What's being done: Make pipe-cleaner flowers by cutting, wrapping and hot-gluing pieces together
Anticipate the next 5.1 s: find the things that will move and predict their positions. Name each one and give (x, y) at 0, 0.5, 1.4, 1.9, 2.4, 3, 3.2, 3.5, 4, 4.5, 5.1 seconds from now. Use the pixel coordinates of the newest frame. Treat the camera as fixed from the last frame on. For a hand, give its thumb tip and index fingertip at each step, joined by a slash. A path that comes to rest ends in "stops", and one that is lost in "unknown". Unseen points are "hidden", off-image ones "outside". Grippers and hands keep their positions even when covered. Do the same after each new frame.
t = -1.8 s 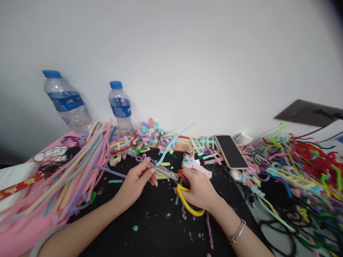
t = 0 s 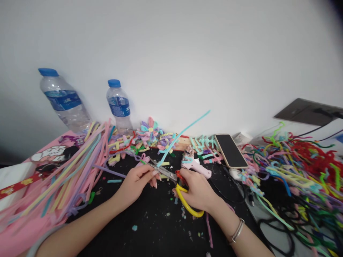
yellow and red handled scissors: (178, 182) (179, 182) (179, 184) (179, 184) (179, 185) (177, 182) (177, 182) (178, 183) (194, 160) (204, 150) (204, 153)
long light blue pipe cleaner: (180, 135) (175, 133) (179, 135) (175, 136) (172, 137) (174, 134) (171, 136) (166, 133) (168, 143) stops
small folded light blue pipe-cleaner piece: hidden hidden hidden hidden hidden hidden hidden hidden (159, 169) (156, 173) (167, 187)
left hand: (157, 170)/(159, 180) (157, 170)/(158, 179) (157, 170)/(159, 179) (157, 170)/(160, 179) (157, 170)/(160, 180) (159, 171)/(161, 181) (159, 171)/(161, 182) (160, 172)/(161, 183) (160, 172)/(160, 180) (158, 174)/(156, 184) (165, 189)/(160, 200)
right hand: (175, 189)/(183, 185) (175, 190)/(183, 185) (173, 190)/(184, 187) (174, 191)/(185, 188) (174, 192)/(185, 189) (175, 191)/(180, 183) (175, 191)/(182, 185) (174, 190)/(183, 187) (192, 165)/(196, 164) (212, 157)/(209, 148) (176, 185)/(174, 185)

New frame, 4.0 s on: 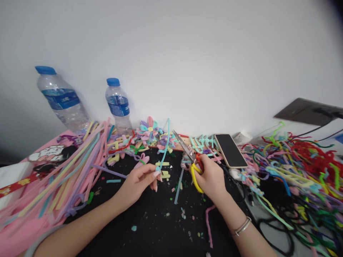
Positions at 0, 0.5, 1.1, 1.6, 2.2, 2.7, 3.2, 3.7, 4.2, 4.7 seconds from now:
yellow and red handled scissors: (193, 160) (203, 150) (204, 153) stops
pale pink hot glue gun: (188, 161) (188, 161) (188, 161) (188, 161) (189, 163) (192, 160) (189, 169) (188, 169) (188, 169) (192, 161)
small folded light blue pipe-cleaner piece: (158, 169) (156, 173) (167, 187) (167, 190) (165, 178) (160, 169) (159, 168) stops
left hand: (159, 172)/(160, 180) (157, 174)/(156, 184) (165, 189)/(159, 200) (166, 191)/(161, 200) (163, 179)/(164, 183) (158, 171)/(160, 174) (158, 169)/(158, 174) (158, 170)/(159, 174) (158, 169)/(158, 175) (157, 167)/(156, 175)
right hand: (192, 165)/(196, 164) (211, 157)/(209, 147) (176, 185)/(174, 185) (171, 188)/(174, 195) (190, 170)/(189, 161) (195, 166)/(196, 159) (182, 178)/(179, 170) (182, 178)/(178, 169) (182, 177)/(178, 172) (191, 164)/(191, 163)

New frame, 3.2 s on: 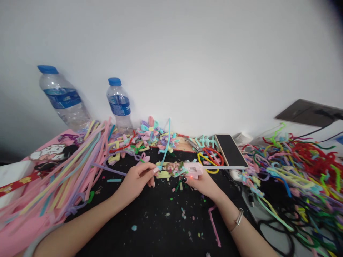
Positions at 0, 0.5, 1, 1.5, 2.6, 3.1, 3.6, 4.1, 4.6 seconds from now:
pale pink hot glue gun: (190, 169) (189, 169) (189, 169) (193, 161) stops
small folded light blue pipe-cleaner piece: (160, 168) (160, 168) (160, 168) (159, 165) (159, 166) (157, 164) (162, 173) (164, 177) (164, 181)
short yellow pipe-cleaner piece with blue tuft: (163, 173) (163, 173) (163, 173) (163, 173) (163, 174) (163, 176) (164, 184) (165, 186) (164, 187)
left hand: (159, 169)/(159, 174) (159, 169)/(159, 174) (159, 169)/(159, 175) (158, 167)/(157, 175) (159, 168)/(159, 174) (154, 165)/(156, 168) (160, 174)/(161, 178) (161, 177)/(163, 182) (161, 179)/(164, 184)
right hand: (183, 178)/(180, 170) (182, 178)/(179, 169) (183, 177)/(179, 172) (192, 164)/(192, 163) (169, 175)/(168, 173) (173, 178)/(168, 180) (171, 181)/(172, 182) (172, 182)/(173, 181) (172, 185)/(173, 186)

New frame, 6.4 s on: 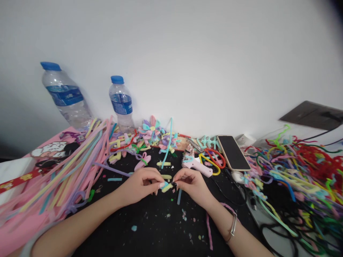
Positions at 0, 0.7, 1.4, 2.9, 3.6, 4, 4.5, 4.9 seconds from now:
small folded light blue pipe-cleaner piece: (166, 184) (166, 187) (166, 188) (168, 177) (171, 169) (166, 169) (163, 170) (163, 170)
short yellow pipe-cleaner piece with blue tuft: (167, 188) (168, 192) (167, 192) (169, 181) (170, 172) (165, 172) stops
left hand: (164, 185)/(165, 189) (165, 184)/(166, 189) (166, 186)/(164, 194) (166, 183)/(164, 186) (161, 171)/(161, 173) (158, 167)/(159, 167) (158, 171)/(160, 172) (157, 173)/(161, 175)
right hand: (172, 184)/(174, 182) (172, 185)/(175, 187) (172, 185)/(174, 187) (175, 176)/(176, 180) (180, 172)/(179, 178) (175, 171)/(172, 175) (177, 165)/(171, 161) (167, 157)/(164, 157)

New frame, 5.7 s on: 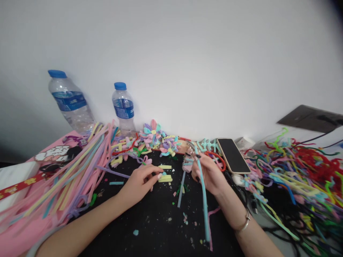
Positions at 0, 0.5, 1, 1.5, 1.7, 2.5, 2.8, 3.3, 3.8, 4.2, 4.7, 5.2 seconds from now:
long light blue pipe cleaner: (204, 193) (195, 217) (211, 206) (205, 208) (207, 209) (200, 184) (205, 179) (208, 182) (207, 192) (208, 212) (206, 181) (208, 191)
left hand: (160, 175)/(164, 175) (167, 184)/(165, 189) (168, 184)/(163, 192) (168, 182)/(162, 194) (166, 180)/(163, 191) (169, 213)/(161, 215) (170, 189)/(166, 197) (167, 185)/(165, 196) (167, 184)/(159, 193) (161, 180)/(155, 191) (168, 190)/(159, 200) (171, 204)/(161, 211)
right hand: (196, 156)/(194, 160) (168, 191)/(167, 198) (170, 189)/(175, 196) (169, 190)/(172, 200) (170, 190)/(173, 204) (166, 198)/(176, 211) (174, 184)/(176, 200) (175, 182)/(176, 197) (173, 186)/(175, 201) (171, 191)/(172, 205) (174, 187)/(179, 201) (173, 193)/(175, 205)

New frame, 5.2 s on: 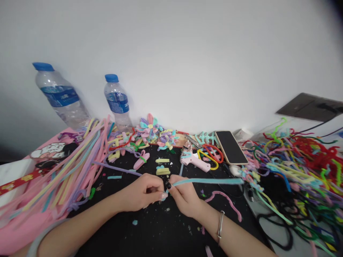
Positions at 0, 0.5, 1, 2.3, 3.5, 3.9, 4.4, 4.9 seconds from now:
long light blue pipe cleaner: (203, 181) (212, 175) (206, 178) (192, 162) (192, 159) (191, 159) (203, 201) (203, 203)
left hand: (167, 195)/(158, 202) (166, 181)/(167, 181) (165, 183)/(161, 194) (166, 187)/(162, 197) (168, 187)/(163, 196) (168, 186)/(165, 194) (165, 175)/(158, 183) (163, 178)/(160, 183)
right hand: (169, 185)/(171, 196) (175, 173)/(174, 185) (170, 178)/(171, 190) (167, 179)/(171, 189) (167, 181)/(173, 192) (169, 179)/(175, 191) (170, 183)/(177, 192) (168, 182)/(172, 193)

